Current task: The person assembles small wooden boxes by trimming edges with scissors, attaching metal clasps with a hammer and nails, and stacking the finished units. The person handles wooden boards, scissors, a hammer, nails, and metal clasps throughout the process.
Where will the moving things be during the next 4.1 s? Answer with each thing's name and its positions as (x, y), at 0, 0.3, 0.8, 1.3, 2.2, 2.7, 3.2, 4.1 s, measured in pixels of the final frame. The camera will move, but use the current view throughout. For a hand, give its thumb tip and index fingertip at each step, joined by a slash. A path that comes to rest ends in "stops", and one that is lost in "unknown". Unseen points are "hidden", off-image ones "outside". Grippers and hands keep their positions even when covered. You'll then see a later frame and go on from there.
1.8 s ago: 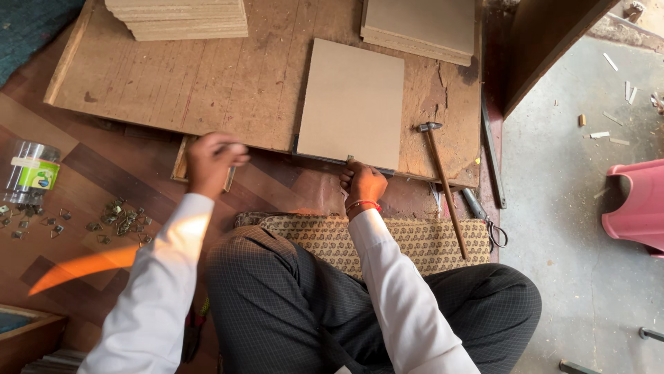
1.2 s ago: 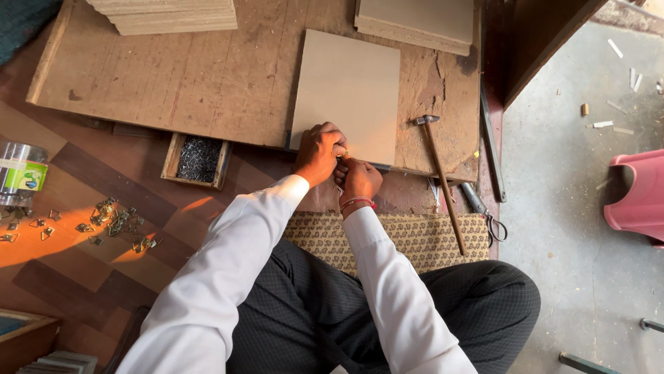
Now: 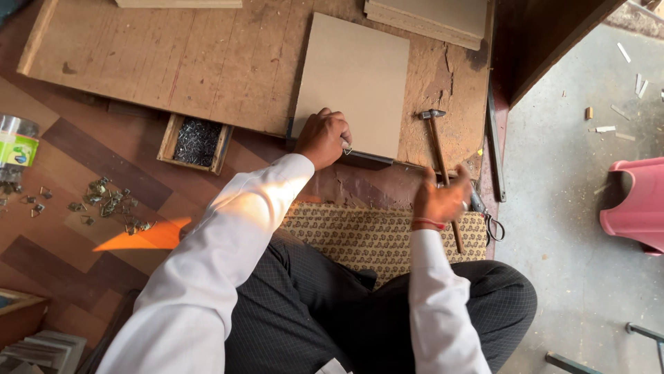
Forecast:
wooden-handled hammer: (443, 171) (411, 182) (363, 197) (382, 189) (382, 189) (378, 183) (372, 197) (389, 206)
left hand: (343, 141)/(344, 145) (345, 142)/(346, 143) (346, 140)/(347, 142) (345, 139)/(344, 142) (336, 138)/(347, 141) (341, 138)/(348, 141) (341, 139)/(348, 141) (200, 146)/(206, 137)
right hand: (429, 171)/(456, 169) (399, 191)/(392, 198) (365, 231)/(376, 209) (373, 235)/(381, 218) (381, 228)/(390, 210) (381, 228)/(391, 206) (373, 225)/(381, 208) (388, 216)/(378, 208)

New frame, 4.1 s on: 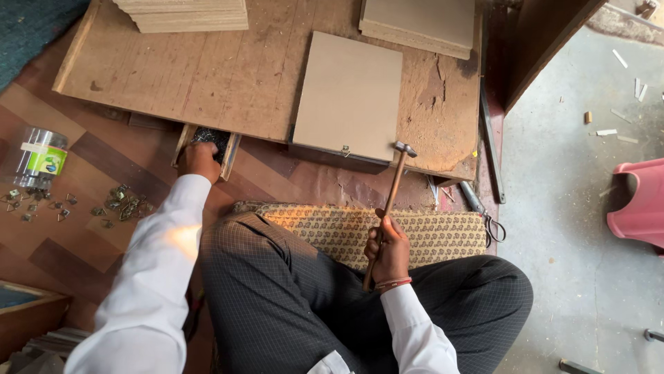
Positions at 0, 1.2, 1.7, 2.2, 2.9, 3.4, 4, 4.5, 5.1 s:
wooden-handled hammer: (388, 208) (391, 208) (392, 208) (390, 209) (369, 201) (379, 193) (390, 180) (378, 199) (373, 202)
small metal clasp: (345, 151) (345, 151) (345, 151) (344, 152) (343, 151) (345, 153) (331, 155) stops
left hand: (211, 158)/(216, 149) (196, 147)/(198, 145) (325, 137)/(328, 139) (337, 144)/(341, 146) (343, 148)/(345, 148) (343, 148)/(344, 148) (333, 144)/(343, 134) (336, 146)/(347, 138) (332, 146)/(328, 157)
right hand: (389, 218)/(379, 211) (387, 217)/(378, 211) (385, 217)/(377, 212) (382, 219)/(375, 217) (369, 232)/(378, 211) (377, 231)/(387, 210) (386, 223)/(395, 203) (381, 226)/(387, 208) (372, 229)/(380, 213)

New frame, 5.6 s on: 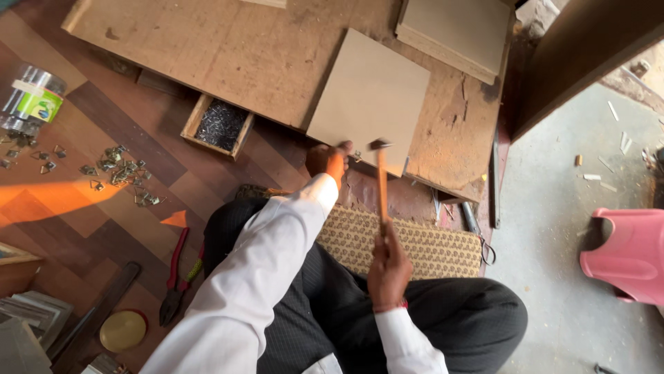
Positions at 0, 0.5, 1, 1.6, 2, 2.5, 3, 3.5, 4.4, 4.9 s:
beige wooden board: (370, 101) (370, 102) (364, 100) (365, 95) (359, 98) (365, 96) (364, 95) (364, 94) (365, 94) (372, 87)
wooden-handled hammer: (383, 203) (383, 205) (424, 218) (404, 217) (403, 209) (373, 204) (373, 201) (395, 186) (382, 187) (408, 206)
left hand: (350, 146)/(344, 155) (349, 142)/(341, 150) (352, 134)/(347, 136) (327, 144)/(334, 140) (329, 139)/(317, 123) (338, 135)/(331, 143) (338, 134)/(296, 125) (339, 133)/(302, 126) (330, 129)/(307, 129) (333, 112)/(314, 115)
right hand: (380, 236)/(391, 218) (380, 235)/(394, 219) (410, 232)/(407, 228) (391, 230)/(393, 220) (387, 231)/(384, 223) (370, 232)/(379, 218) (374, 227)/(383, 210) (389, 226)/(399, 209) (377, 218)/(383, 207) (403, 211)/(395, 210)

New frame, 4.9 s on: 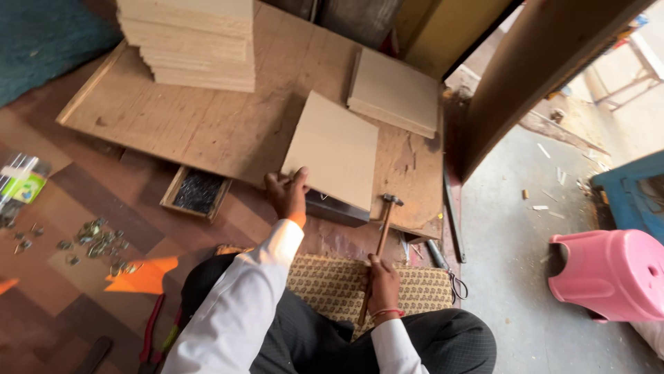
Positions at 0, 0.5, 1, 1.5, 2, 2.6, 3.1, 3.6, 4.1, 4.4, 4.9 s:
beige wooden board: (333, 150) (350, 161) (394, 128) (397, 85) stops
beige wooden board: hidden outside outside outside outside outside outside (219, 36) (361, 174) (378, 210) (352, 236)
wooden-handled hammer: (379, 251) (378, 263) (378, 263) (378, 263) (393, 236) (434, 220) stops
left hand: (301, 173)/(284, 177) (295, 169)/(294, 160) (291, 164)/(294, 164) (297, 170)/(299, 170) (284, 168)/(283, 166) (245, 45)/(202, 27) (210, 25)/(184, 22) (245, 97)/(244, 93) (301, 200)/(304, 191) (358, 211)/(343, 172) (345, 200)/(339, 189)
right hand: (375, 257)/(368, 257) (414, 221)/(383, 210) (411, 148)/(408, 145) (369, 171)/(373, 166) (382, 240)/(383, 234) (389, 207)/(400, 198) (388, 205)/(390, 198) (382, 201)/(384, 194) (401, 202)/(392, 191) (383, 215)/(379, 210) (448, 241)/(445, 231)

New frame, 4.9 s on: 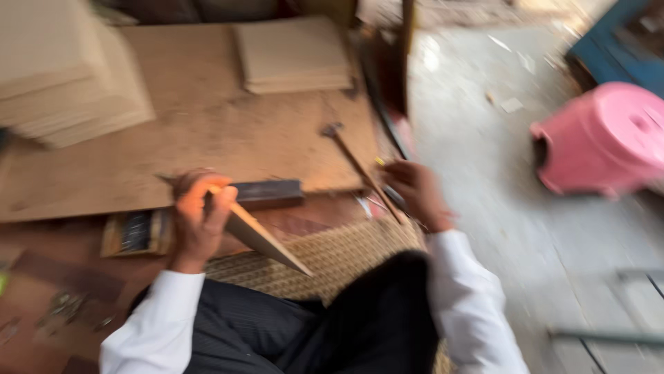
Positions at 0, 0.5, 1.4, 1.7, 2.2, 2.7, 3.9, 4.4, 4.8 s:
beige wooden board: (241, 224) (231, 224) (191, 139) (190, 139) (189, 136) (192, 144) (187, 163) (186, 164) (225, 170)
large metal scissors: (399, 203) (414, 206) (312, 188) (306, 200) (304, 193) (294, 183) (236, 143) (258, 113) (291, 108)
left hand: (232, 191)/(225, 183) (245, 213)/(217, 172) (193, 116)/(149, 57) (184, 117)/(134, 60) (182, 118)/(135, 62) (191, 120)/(146, 66) (210, 127)/(177, 83) (219, 130)/(178, 61) (200, 135)/(166, 100)
right hand: (391, 181)/(387, 173) (422, 222)/(428, 208) (312, 219)/(332, 185) (303, 231)/(323, 194) (304, 218)/(321, 188) (295, 208)/(311, 181) (243, 189)/(265, 139) (249, 156)/(268, 125) (283, 140)/(293, 119)

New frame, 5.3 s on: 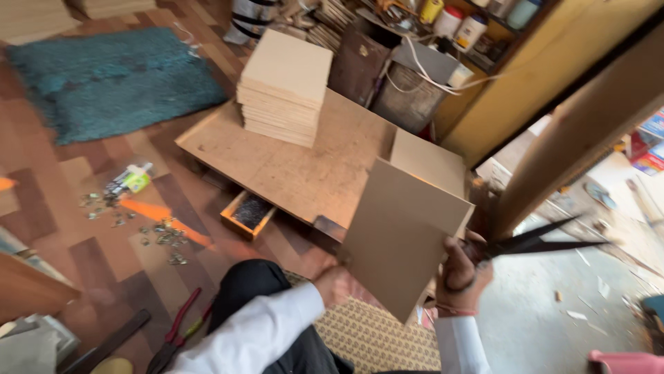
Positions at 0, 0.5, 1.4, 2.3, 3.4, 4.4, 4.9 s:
beige wooden board: (403, 237) (381, 217) (356, 177) (352, 208) (390, 212) (361, 214) (365, 214)
large metal scissors: (503, 247) (479, 291) (487, 364) (456, 350) (462, 351) stops
left hand: (354, 260)/(356, 268) (347, 180)/(344, 161) (359, 144)/(341, 153) (328, 232)/(328, 236) (359, 235)/(364, 231) (338, 242)/(337, 246) (316, 238)/(317, 229)
right hand: (452, 243)/(466, 233) (440, 290)/(456, 284) (467, 369)/outside (458, 371)/(460, 356) (401, 267)/(410, 255) (362, 277)/(378, 260) (383, 273)/(381, 263)

